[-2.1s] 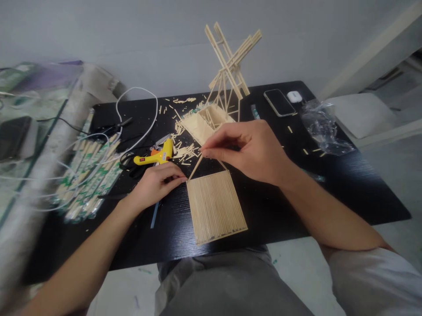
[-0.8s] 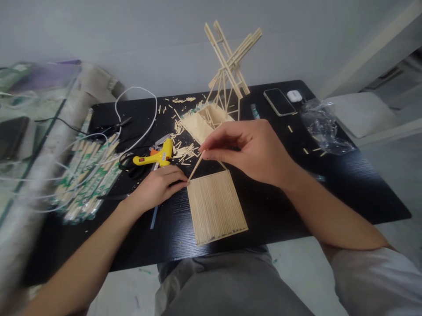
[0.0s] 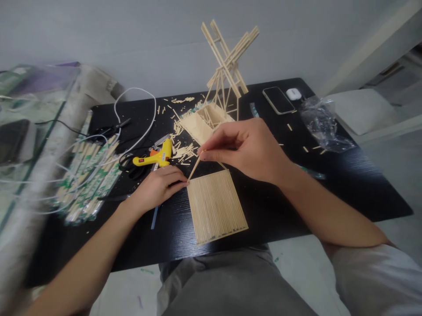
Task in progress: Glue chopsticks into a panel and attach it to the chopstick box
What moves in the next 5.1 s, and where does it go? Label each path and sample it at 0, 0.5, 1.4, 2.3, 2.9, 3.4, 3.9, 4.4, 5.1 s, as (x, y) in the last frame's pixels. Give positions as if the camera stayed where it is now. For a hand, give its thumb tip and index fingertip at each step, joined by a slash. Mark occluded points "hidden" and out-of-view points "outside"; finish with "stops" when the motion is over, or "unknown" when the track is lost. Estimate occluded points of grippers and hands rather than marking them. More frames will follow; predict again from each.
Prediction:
clear green chopstick wrapper: hidden hidden hidden hidden hidden hidden hidden (89, 206) (206, 230)
left hand: (188, 184)/(188, 184) (189, 184)/(189, 185) (188, 186)/(190, 182) (175, 168)/(175, 172) (172, 165)/(164, 178) (170, 162)/(170, 162) (111, 175)/(108, 179) (94, 187)/(85, 193) (201, 234)/(196, 234)
right hand: (194, 160)/(202, 155) (194, 160)/(202, 156) (195, 165)/(197, 150) (217, 176)/(214, 177) (218, 193)/(218, 197) (265, 162)/(262, 162) (249, 167)/(264, 170) (240, 185)/(261, 186) (209, 210)/(203, 224)

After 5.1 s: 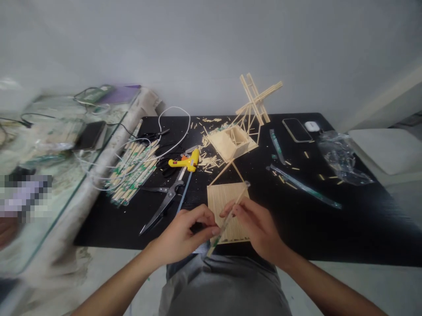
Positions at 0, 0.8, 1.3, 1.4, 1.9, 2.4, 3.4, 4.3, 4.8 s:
black-handled scissors: (166, 166) (166, 163) (152, 164) (146, 165) (159, 186) (204, 207) (207, 205) (170, 184) (151, 172)
clear green chopstick wrapper: (225, 225) (235, 207) (238, 204) (240, 201) (268, 230) (269, 231) (268, 233) (287, 193) (286, 188)
left hand: (220, 228)/(215, 229) (166, 167)/(166, 163) (151, 172)/(145, 171) (142, 174)/(135, 174) (159, 205)/(152, 197) (193, 217)/(187, 219) (195, 214)/(185, 219) unknown
right hand: (231, 206)/(224, 218) (235, 209)/(230, 212) (237, 205)/(231, 204) (239, 202)/(233, 199) (245, 193)/(235, 190) (244, 196)/(232, 179) (242, 199)/(231, 181) (287, 174)/(286, 172) (277, 189)/(271, 188)

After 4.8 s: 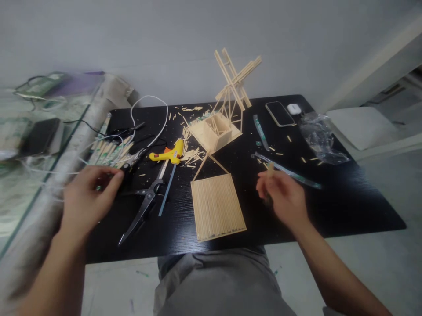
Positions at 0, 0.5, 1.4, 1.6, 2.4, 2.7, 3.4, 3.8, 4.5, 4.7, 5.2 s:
dark cutting shears: (150, 195) (150, 195) (150, 195) (150, 195) (145, 194) (110, 197) (169, 205) (160, 199) (173, 198) (192, 199) (202, 203)
clear green chopstick wrapper: (270, 176) (214, 217) (292, 165) stops
bamboo chopstick: hidden hidden (185, 210) (202, 213) (252, 187) (265, 180) (223, 221) (234, 216) (230, 202) (220, 203) (222, 208)
bamboo chopstick: hidden hidden (185, 212) (201, 215) (250, 187) (258, 183) stops
left hand: (123, 175)/(120, 176) (206, 217)/(205, 220) (169, 209)/(169, 217) (181, 211)/(183, 216) (131, 212)/(132, 193) (111, 210)/(111, 194) (180, 212)/(176, 216) (178, 208)/(174, 211) (183, 208)/(180, 205) (189, 210)/(187, 198) (196, 213)/(195, 206)
right hand: (260, 179)/(255, 179) (216, 219)/(218, 223) (241, 189)/(236, 182) (220, 220)/(217, 225) (261, 180)/(254, 175) (270, 178)/(256, 168) (219, 223)/(217, 222) (232, 210)/(229, 213) (234, 210)/(221, 191) (225, 211)/(209, 193) (219, 209)/(213, 205)

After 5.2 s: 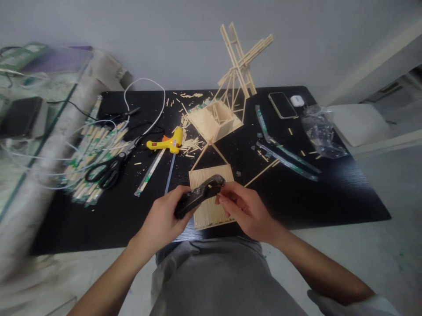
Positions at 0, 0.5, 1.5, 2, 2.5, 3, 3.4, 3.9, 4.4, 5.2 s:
dark cutting shears: (201, 192) (201, 192) (201, 192) (201, 191) (194, 188) (185, 189) (188, 192) (129, 194) (138, 191) (165, 190)
bamboo chopstick: (222, 197) (218, 193) (218, 190) (216, 189) (215, 188) (227, 200) (216, 198) (174, 188) (168, 181) (182, 181)
bamboo chopstick: (260, 174) (260, 174) (260, 174) (260, 174) (260, 174) (260, 174) (260, 174) (251, 186) (265, 171) (270, 171)
left hand: (194, 203)/(193, 196) (194, 202)/(194, 194) (194, 202)/(193, 201) (196, 200)/(187, 203) (194, 198)/(183, 208) (190, 199)/(183, 206) (198, 206)/(196, 216) (151, 206)/(149, 207) (152, 200)/(148, 204) (168, 199)/(164, 206)
right hand: (218, 199)/(213, 194) (213, 193)/(214, 193) (211, 191)/(213, 194) (211, 188)/(211, 190) (211, 184)/(211, 190) (216, 187)/(206, 181) (229, 178)/(234, 180) (253, 183)/(250, 184) (256, 172)/(250, 174) (278, 160)/(269, 163)

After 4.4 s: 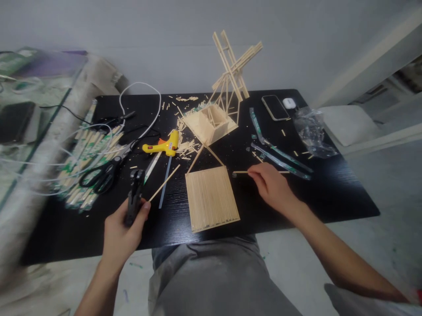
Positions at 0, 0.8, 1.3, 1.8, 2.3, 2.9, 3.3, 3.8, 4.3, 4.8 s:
dark cutting shears: (135, 195) (162, 192) (169, 192) (162, 187) (187, 196) (203, 200) stops
bamboo chopstick: (164, 183) (178, 183) stops
bamboo chopstick: (260, 172) (264, 172) (246, 187) (231, 208) (203, 210) (219, 202) (219, 201) (218, 199) (218, 198) (216, 197)
left hand: (149, 203)/(145, 207) (165, 202)/(161, 209) (175, 203)/(170, 212) (186, 203)/(177, 207) (194, 208)/(190, 212) (194, 211)/(197, 204) (193, 211)/(195, 209) (194, 210)/(194, 210) (192, 211)/(189, 215) (188, 210)/(187, 214)
right hand: (252, 173)/(246, 175) (271, 161)/(264, 164) (248, 175)/(240, 183) (237, 214)/(239, 212) (200, 211)/(198, 221) (213, 195)/(222, 215) (213, 195)/(222, 214) (212, 194)/(222, 214) (210, 195)/(219, 214) (208, 194)/(216, 207)

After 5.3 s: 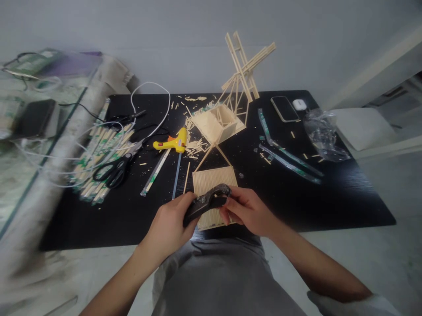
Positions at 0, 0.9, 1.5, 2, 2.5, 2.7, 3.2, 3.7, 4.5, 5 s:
dark cutting shears: (208, 201) (174, 192) (183, 196) (199, 200) (200, 201) (196, 196) (148, 177) (147, 179) (144, 187) (144, 187)
bamboo chopstick: (222, 197) (223, 204) (229, 216) (230, 213) (253, 240) (227, 214) (275, 158) (267, 156) (265, 166) (268, 165)
left hand: (195, 211)/(197, 208) (181, 200)/(172, 213) (181, 208)/(175, 197) (190, 209)/(189, 200) (186, 211)/(186, 209) (184, 207)/(181, 209) (150, 187)/(132, 179) (152, 189)/(131, 175) (142, 160)/(143, 158) (168, 146)/(169, 136)
right hand: (218, 195)/(219, 210) (213, 194)/(212, 209) (209, 194)/(208, 206) (211, 193)/(219, 210) (210, 192)/(218, 210) (211, 193)/(212, 205) (242, 182)/(237, 178) (240, 177)/(238, 175) (240, 181)/(236, 180) (240, 180)/(237, 179)

